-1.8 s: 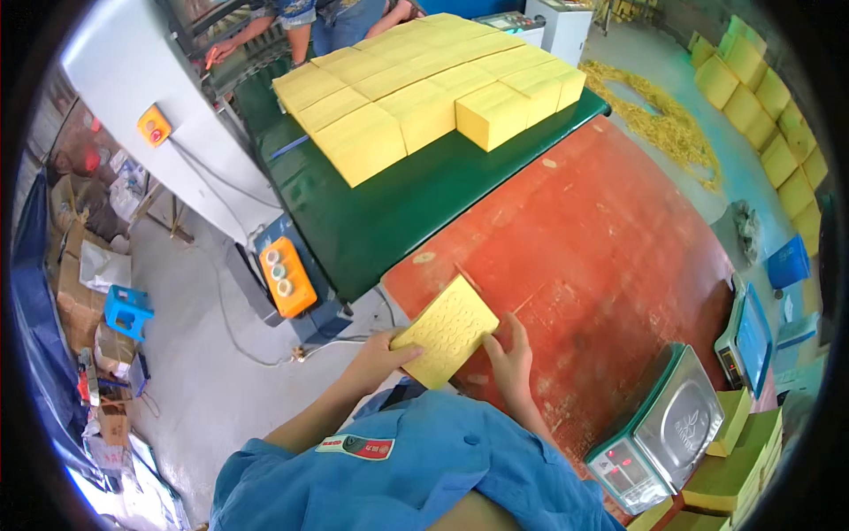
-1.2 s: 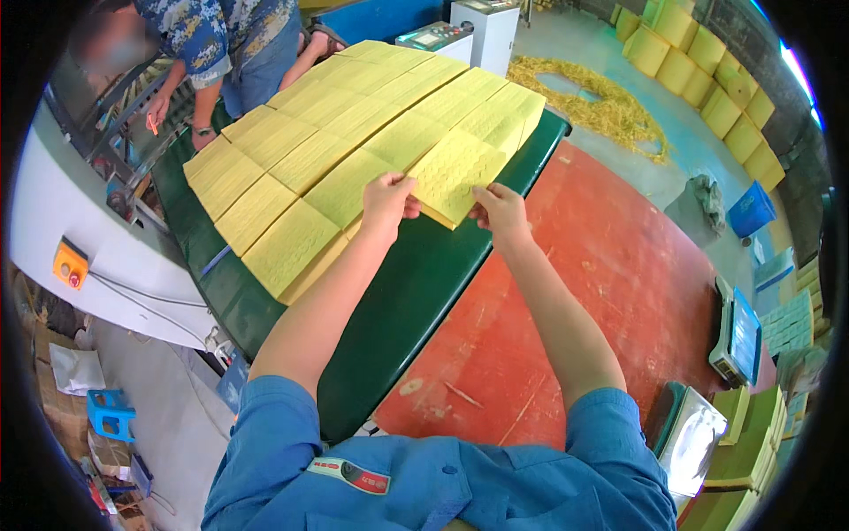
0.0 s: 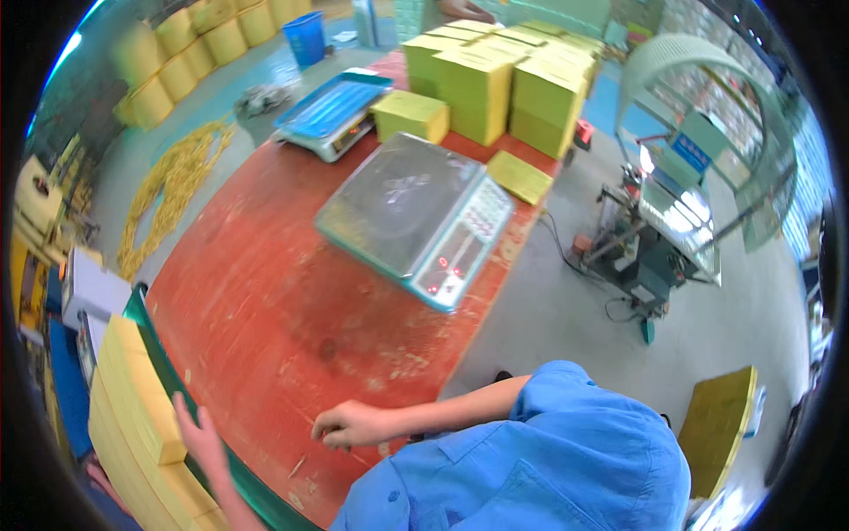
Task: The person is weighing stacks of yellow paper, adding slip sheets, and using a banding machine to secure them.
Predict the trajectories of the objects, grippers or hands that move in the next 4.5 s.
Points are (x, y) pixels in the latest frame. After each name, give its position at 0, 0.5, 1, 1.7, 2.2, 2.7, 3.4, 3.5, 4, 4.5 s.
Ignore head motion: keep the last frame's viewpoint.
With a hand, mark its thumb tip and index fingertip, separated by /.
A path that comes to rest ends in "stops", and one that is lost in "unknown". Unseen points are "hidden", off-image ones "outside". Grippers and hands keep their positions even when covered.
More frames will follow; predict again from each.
left hand: (200, 412)/(177, 395) (564, 258)/(564, 242) (540, 228)/(537, 204) (711, 275)/(717, 270) (707, 275)/(709, 270) (706, 276)/(709, 272) (683, 259)/(680, 253) (646, 248)/(637, 242) (567, 239)/(561, 244) (559, 253)/(554, 259)
right hand: (329, 441)/(320, 439) (579, 298)/(568, 298) (621, 284)/(614, 282) (693, 313)/(691, 310) (666, 289)/(666, 285) (661, 294)/(663, 287) (647, 301)/(642, 303) (632, 283)/(625, 284) (545, 177)/(541, 176) (526, 163)/(526, 161)

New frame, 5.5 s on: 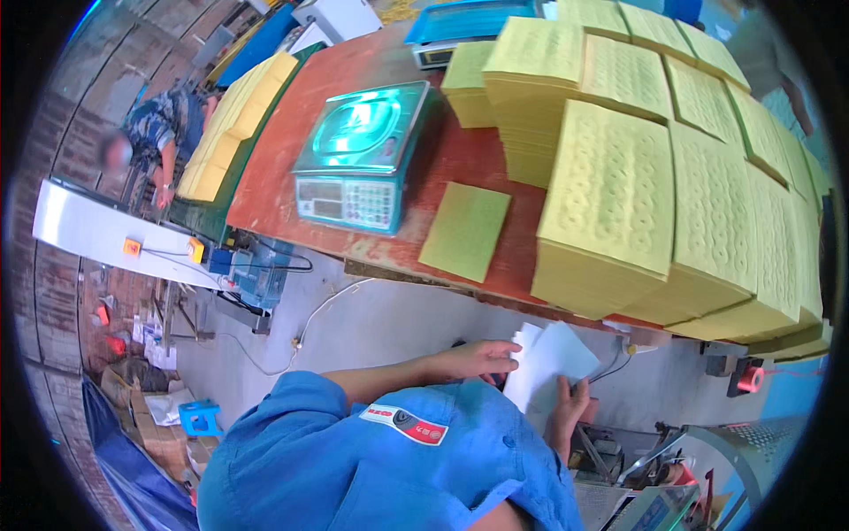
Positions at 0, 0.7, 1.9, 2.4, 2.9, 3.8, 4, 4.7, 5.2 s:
bunch of white slip sheets: (549, 364) (401, 138) (370, 150) (374, 148) (376, 149) (378, 146) (371, 139) stops
left hand: (514, 366)/(520, 352) (295, 189)/(307, 188) (366, 121)/(373, 127) (371, 129)/(373, 135) (374, 130)/(377, 137) (367, 133)/(368, 140) (360, 133)/(360, 140) (362, 139)/(363, 145) (358, 134)/(359, 123)
right hand: (562, 379)/(570, 366) (397, 137)/(402, 132) (379, 128)/(380, 127) (390, 131)/(395, 120) (380, 138)/(387, 132) (385, 133)/(397, 117) (374, 143)/(376, 128) (375, 154)/(383, 155) (373, 139)/(376, 124)

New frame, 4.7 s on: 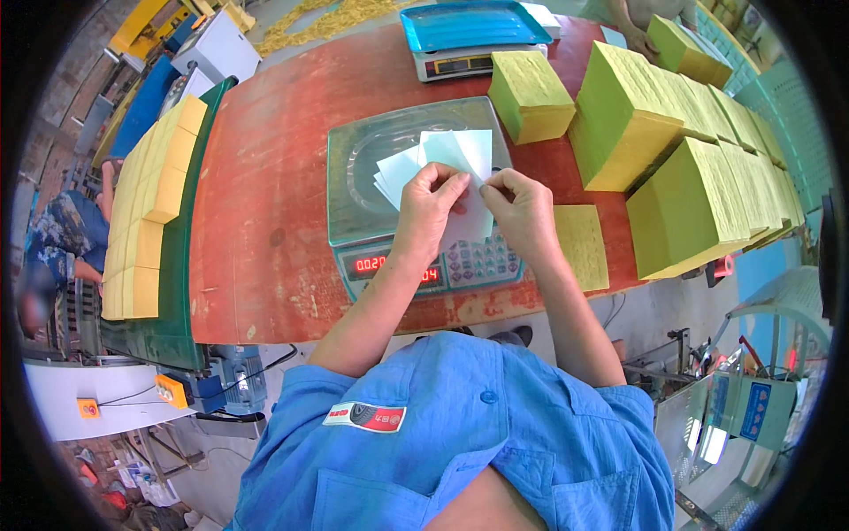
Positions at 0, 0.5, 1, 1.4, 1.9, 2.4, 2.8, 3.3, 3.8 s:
bunch of white slip sheets: (440, 177) (438, 174) (438, 172) (443, 170) (459, 174) (475, 179) stops
white slip sheet: hidden hidden hidden (517, 156) (707, 253) (681, 313) (679, 305) (674, 319) (648, 305)
white slip sheet: hidden hidden hidden hidden (726, 205) (702, 177) (700, 178) (704, 180) (699, 197)
thick stack of yellow paper: (683, 210) (683, 210) (683, 210) (683, 210) (683, 210) (683, 210) (683, 210) (683, 210) (665, 223)
left hand: (467, 176)/(463, 184) (447, 169)/(443, 154) (462, 171)/(465, 173) (428, 173)/(428, 129) (663, 137)/(669, 122) (671, 137)/(666, 127) (665, 140)/(658, 127) (710, 129)/(705, 112) (703, 175)/(690, 144)
right hand: (484, 193)/(488, 192) (488, 175)/(483, 155) (484, 179)/(488, 156) (547, 167)/(551, 165) (727, 273)/(724, 276) (695, 322)/(692, 322) (694, 312)/(690, 310) (683, 317)/(679, 308) (658, 294)/(661, 292)

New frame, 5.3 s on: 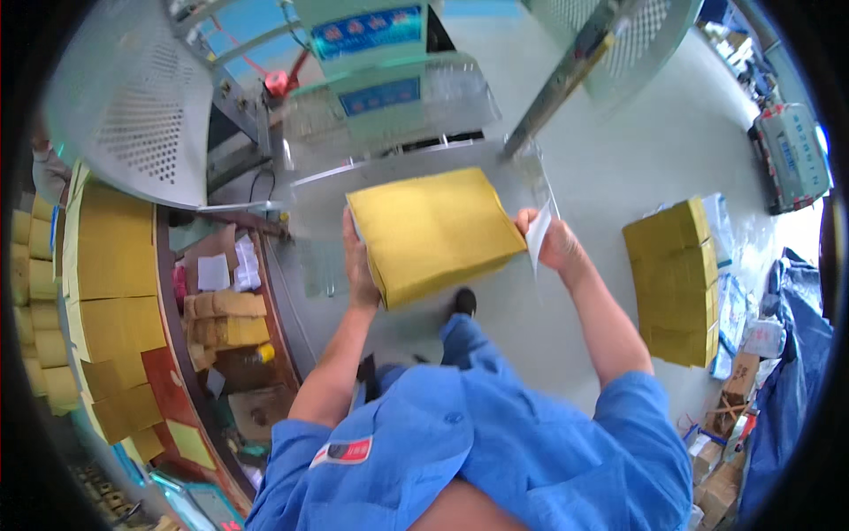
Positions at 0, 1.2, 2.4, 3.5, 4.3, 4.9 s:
white slip sheet: (537, 235) (514, 206) hidden hidden hidden hidden
thick stack of yellow paper: (435, 234) (443, 240) (446, 239) (433, 199) (467, 142) (478, 136)
left hand: (363, 241)/(353, 209) (361, 242)/(371, 235) (363, 223)/(368, 220) (362, 230)/(373, 219) (402, 163)/(409, 149) (398, 152)/(402, 141)
right hand: (533, 227)/(529, 232) (514, 201)/(500, 204) (516, 191)/(501, 196) (508, 179)/(495, 166) (561, 152)/(561, 143) (406, 138)/(403, 99)

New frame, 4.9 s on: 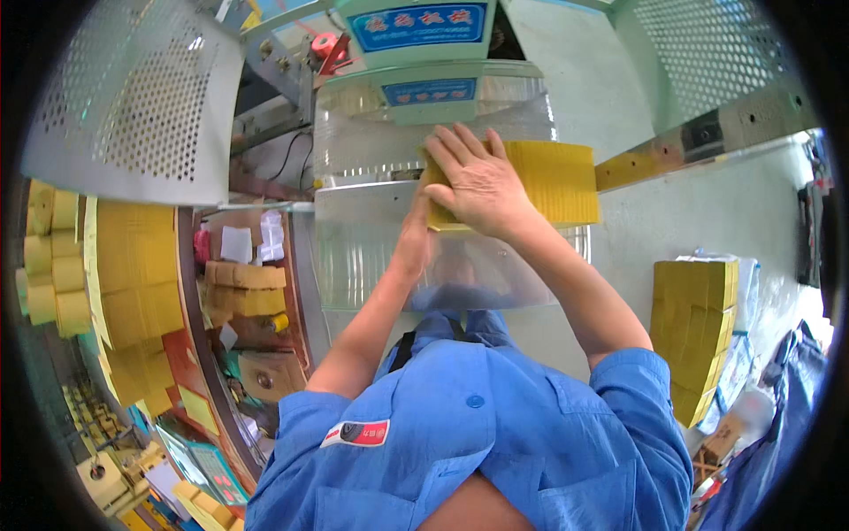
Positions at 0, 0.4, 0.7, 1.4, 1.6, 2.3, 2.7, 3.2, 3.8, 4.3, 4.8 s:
white slip sheet: hidden hidden hidden hidden hidden hidden hidden hidden hidden (515, 150) (497, 158)
thick stack of yellow paper: (517, 186) (501, 186) (495, 184) (474, 229) (471, 229) (477, 210) (475, 166) (473, 167) (478, 168) (469, 170) (447, 200)
left hand: (426, 194)/(433, 174) (418, 202)/(422, 181) (421, 202)/(427, 182) (380, 216)/(405, 226) (377, 223)/(396, 226) (397, 206)/(424, 194) (411, 159)/(417, 148) (416, 171)/(418, 156) (428, 168)/(433, 159) (407, 157)/(418, 148) (386, 212)/(392, 202)
right hand: (433, 189)/(437, 139) (599, 245)/(608, 225) (540, 230)/(554, 205) (552, 219)/(542, 214) (548, 220)/(538, 215) (552, 199)/(535, 185) (549, 157)/(532, 145) (542, 158)/(527, 144) (545, 158)/(524, 152) (520, 153)/(527, 123) (508, 188)/(491, 183)

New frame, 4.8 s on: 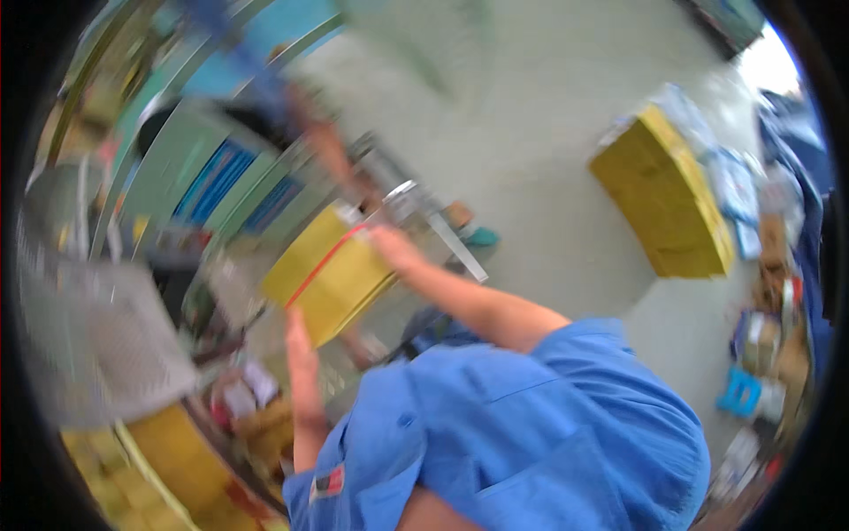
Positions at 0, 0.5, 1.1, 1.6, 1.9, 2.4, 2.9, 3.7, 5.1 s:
white slip sheet: (349, 214) (344, 231) (370, 234) hidden hidden hidden hidden hidden hidden
thick stack of yellow paper: (330, 273) (329, 295) (344, 293) (477, 323) (596, 298) (645, 222) (613, 200) hidden hidden
left hand: (292, 311)/(298, 299) (276, 322)/(298, 307) (323, 333)/(304, 307) (396, 315)/(420, 303) (559, 269)/(564, 267) (632, 187)/(624, 194) (613, 178)/(605, 183) (589, 184)/(577, 181) (590, 366)/(590, 367)
right hand: (369, 232)/(359, 236) (352, 244)/(358, 241) (379, 245)/(381, 246) (533, 305)/(527, 301) (631, 296)/(626, 292) (671, 235)/(664, 232) (631, 212)/(623, 212) (606, 218)/(599, 224) (600, 219)/(596, 220)

